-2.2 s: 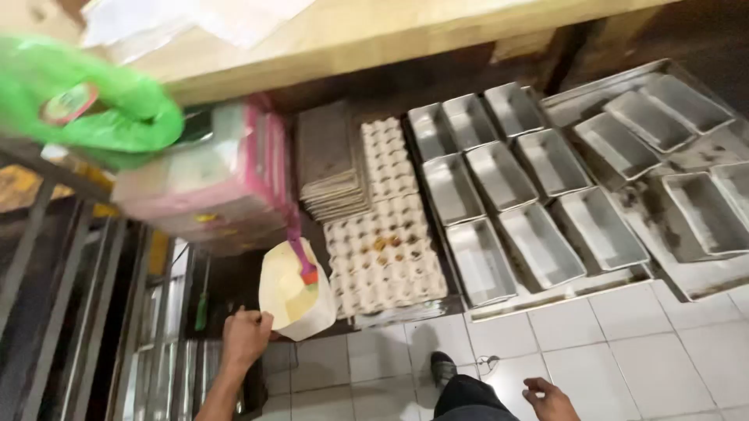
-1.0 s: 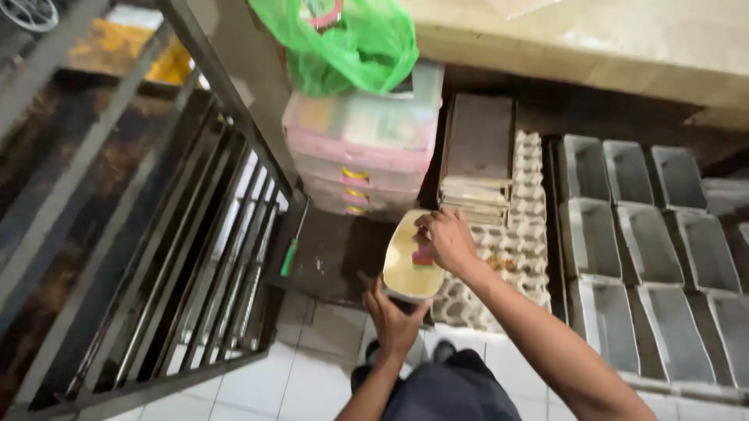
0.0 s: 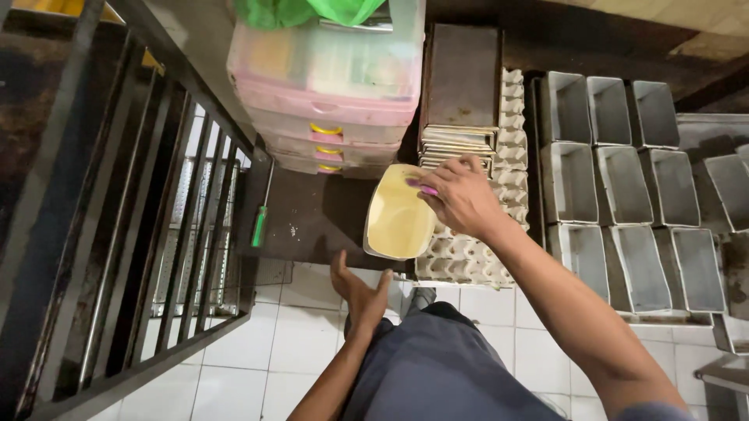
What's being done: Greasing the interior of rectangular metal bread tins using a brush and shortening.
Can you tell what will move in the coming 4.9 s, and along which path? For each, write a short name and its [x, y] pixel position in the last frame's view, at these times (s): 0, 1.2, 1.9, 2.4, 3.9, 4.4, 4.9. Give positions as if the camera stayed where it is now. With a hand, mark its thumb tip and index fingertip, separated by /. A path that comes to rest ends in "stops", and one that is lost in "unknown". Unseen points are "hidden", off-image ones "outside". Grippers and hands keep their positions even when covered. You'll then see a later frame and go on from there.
purple-handled pastry brush: [426, 189] [518, 190] [646, 116] [613, 89] [596, 192] [682, 182] [743, 239]
left hand: [391, 275]/[345, 254] [394, 268]/[377, 266] [426, 296]/[407, 299] [460, 317]/[443, 312] [477, 324]/[464, 308] [489, 323]/[473, 306] [579, 327]/[526, 306]
right hand: [420, 196]/[412, 178] [563, 183]/[548, 184] [652, 119]/[652, 111] [627, 91]/[622, 85] [605, 200]/[599, 189] [688, 184]/[687, 179] outside

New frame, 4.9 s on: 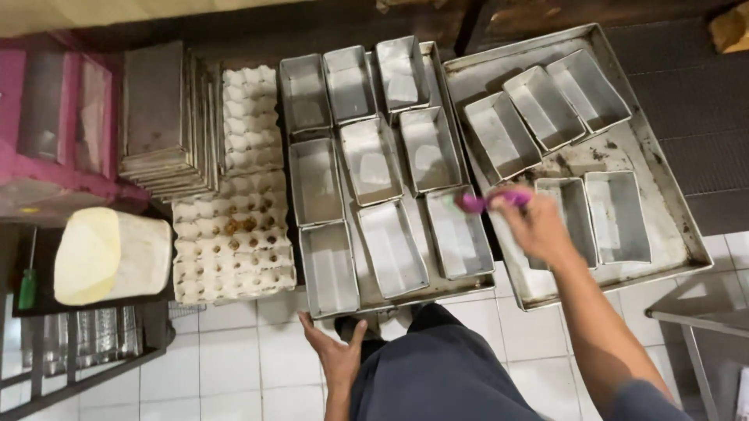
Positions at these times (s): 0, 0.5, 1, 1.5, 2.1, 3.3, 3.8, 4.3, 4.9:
purple-handled pastry brush: [486, 202] [489, 237] [392, 270] [354, 269] [332, 334] [379, 252] [392, 258] [406, 268] [370, 300]
rectangular metal bread tin: [329, 269] [329, 269] [327, 263] [323, 305] [314, 298] [319, 297] [321, 300] [331, 296] [388, 324]
left hand: [363, 322]/[300, 313] [371, 299]/[307, 305] [363, 285]/[295, 298] [354, 336]/[278, 332] [350, 345]/[275, 334] [349, 335]/[281, 309] [334, 345]/[298, 331] [334, 345]/[323, 349] [357, 354]/[299, 254]
right hand: [495, 202]/[490, 198] [491, 241]/[489, 237] [389, 281]/[390, 277] [358, 265]/[358, 258] [338, 335]/[329, 327] [386, 250]/[384, 241] [408, 261]/[402, 255] [422, 251]/[416, 257] [387, 280]/[383, 295]

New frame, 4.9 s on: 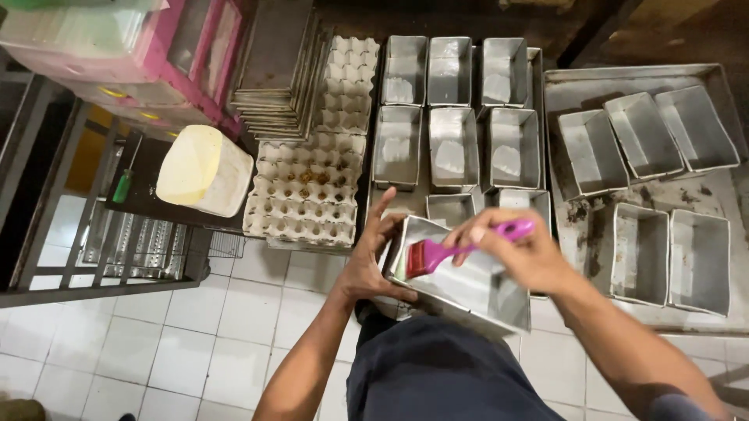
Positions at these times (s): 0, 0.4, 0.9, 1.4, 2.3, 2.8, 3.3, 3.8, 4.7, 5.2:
purple-handled pastry brush: [451, 249] [443, 240] [461, 240] [461, 233] [484, 226] [453, 223] [555, 232] [618, 213] [555, 222] [535, 225]
rectangular metal bread tin: [461, 276] [461, 297] [453, 290] [444, 276] [435, 276] [426, 267] [394, 248] [401, 225] stops
rectangular metal bread tin: [451, 213] [451, 213] [451, 213] [451, 213] [451, 213] [451, 213] [451, 213] [451, 213] [524, 235] [544, 244]
left hand: [419, 301]/[390, 194] [405, 302]/[394, 203] [403, 292]/[377, 200] [420, 289]/[362, 208] [427, 310]/[363, 209] [426, 313]/[358, 214] [416, 285]/[349, 255] [481, 292]/[412, 277] [488, 282]/[434, 246] [497, 297]/[445, 241]
right hand: [473, 234]/[464, 248] [455, 224]/[444, 233] [472, 231]/[462, 232] [469, 212]/[463, 218] [471, 211]/[478, 215] [483, 189]/[466, 210] [643, 231]/[591, 225] [693, 212]/[654, 217] [575, 213]/[560, 213] [526, 238]/[522, 232]

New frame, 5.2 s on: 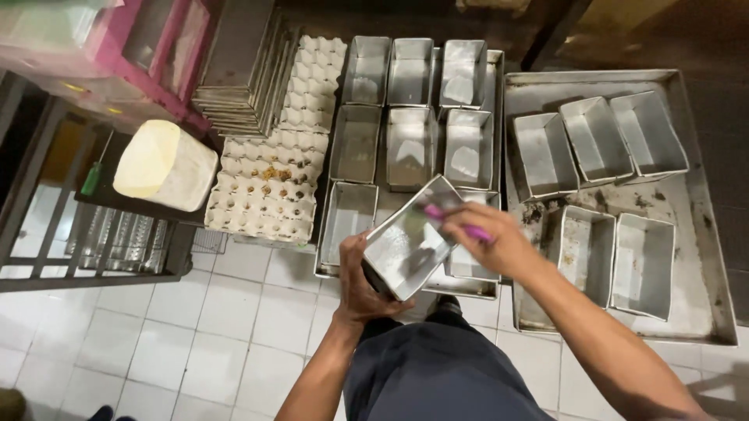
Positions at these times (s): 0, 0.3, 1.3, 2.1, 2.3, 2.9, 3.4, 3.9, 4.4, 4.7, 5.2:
purple-handled pastry brush: [454, 223] [443, 256] [515, 224] [524, 219] [530, 237] [547, 249] [513, 268] [511, 281] [491, 275] [512, 249] [483, 246]
rectangular metal bread tin: [412, 239] [423, 240] [454, 250] [467, 242] [467, 247] [478, 243] [488, 238] [489, 242] [495, 296] [485, 298] [492, 285]
left hand: [421, 294]/[361, 236] [428, 292]/[400, 248] [441, 296]/[417, 227] [448, 292]/[434, 223] [452, 296]/[443, 235] [437, 290]/[454, 279] [451, 288]/[462, 280] [448, 289]/[448, 240] [438, 308]/[432, 197] [435, 297]/[424, 194] [463, 301]/[423, 193]
right hand: [445, 235]/[442, 230] [444, 243]/[443, 250] [513, 220]/[516, 216] [531, 217]/[532, 212] [532, 231]/[534, 226] [553, 246]/[547, 255] [529, 272]/[518, 279] [520, 273]/[509, 287] [503, 270]/[494, 273] [528, 245]/[517, 252] [483, 241]/[476, 245]

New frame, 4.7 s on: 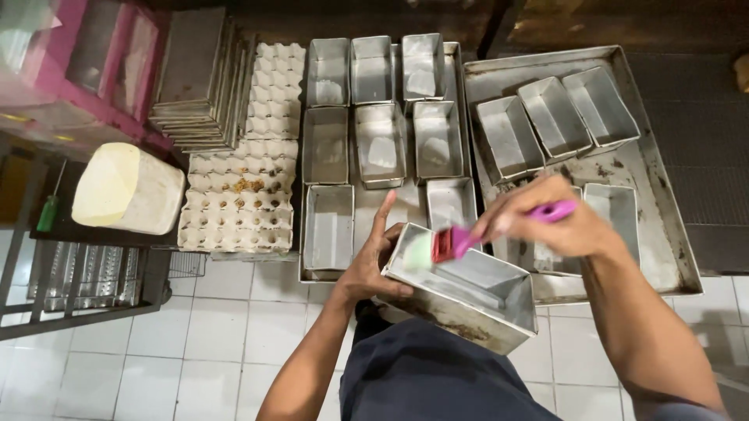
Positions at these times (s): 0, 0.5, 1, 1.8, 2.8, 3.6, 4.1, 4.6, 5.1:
purple-handled pastry brush: [480, 235] [453, 236] [455, 226] [466, 240] [609, 207] [595, 234] [585, 212] [591, 213] [594, 215]
rectangular metal bread tin: [461, 287] [466, 273] [454, 273] [433, 285] [391, 226] stops
rectangular metal bread tin: [451, 207] [451, 207] [451, 207] [451, 207] [451, 207] [466, 210] [532, 232] [551, 229] [550, 230]
left hand: [413, 293]/[391, 191] [440, 293]/[388, 191] [425, 290]/[369, 193] [418, 314]/[367, 214] [431, 260]/[366, 265] [492, 232]/[415, 227] [536, 280]/[498, 230] [531, 282]/[513, 224] [521, 287]/[529, 239]
right hand: [494, 229]/[485, 238] [453, 231]/[446, 236] [461, 218]/[457, 220] [478, 220]/[472, 228] [684, 193]/[638, 202] [647, 216]/[615, 229] [599, 206]/[582, 204] [585, 211]/[579, 207] [603, 202]/[590, 205]

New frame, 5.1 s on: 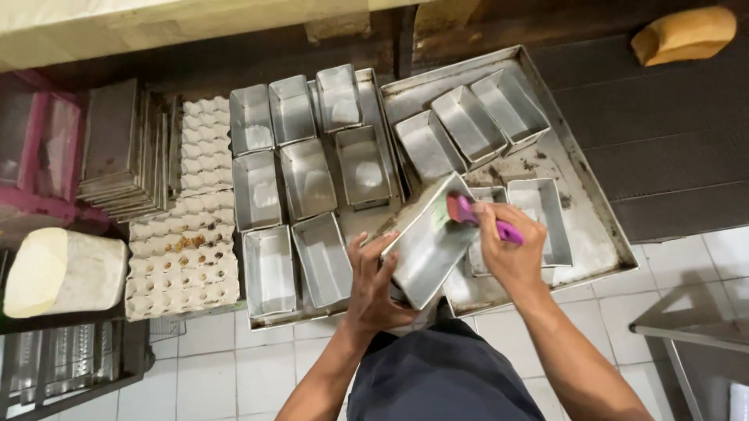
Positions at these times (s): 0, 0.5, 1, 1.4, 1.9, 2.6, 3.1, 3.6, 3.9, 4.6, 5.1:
purple-handled pastry brush: [476, 218] [479, 226] [486, 235] [507, 219] [510, 262] [474, 296] [503, 234] [507, 247] [469, 239] [451, 249] [467, 241]
rectangular metal bread tin: [431, 241] [437, 249] [437, 244] [446, 245] [439, 246] [454, 240] [448, 249] [455, 277] [460, 282] [457, 326] [461, 333]
left hand: [429, 297]/[399, 256] [439, 297]/[400, 243] [436, 291]/[414, 228] [427, 293]/[421, 238] [406, 288]/[428, 286] [418, 291]/[430, 265] [432, 293]/[404, 228] [431, 305]/[374, 194] [433, 306]/[382, 201] [396, 287]/[407, 211] [382, 289]/[421, 218]
right hand: [479, 204]/[474, 208] [480, 217]/[476, 217] [493, 231]/[488, 227] [503, 224]/[502, 218] [527, 264]/[523, 277] [483, 309]/[484, 319] [507, 240]/[500, 236] [511, 257]/[504, 244] [476, 246]/[469, 237] [462, 258]/[449, 250] [478, 252]/[468, 246]

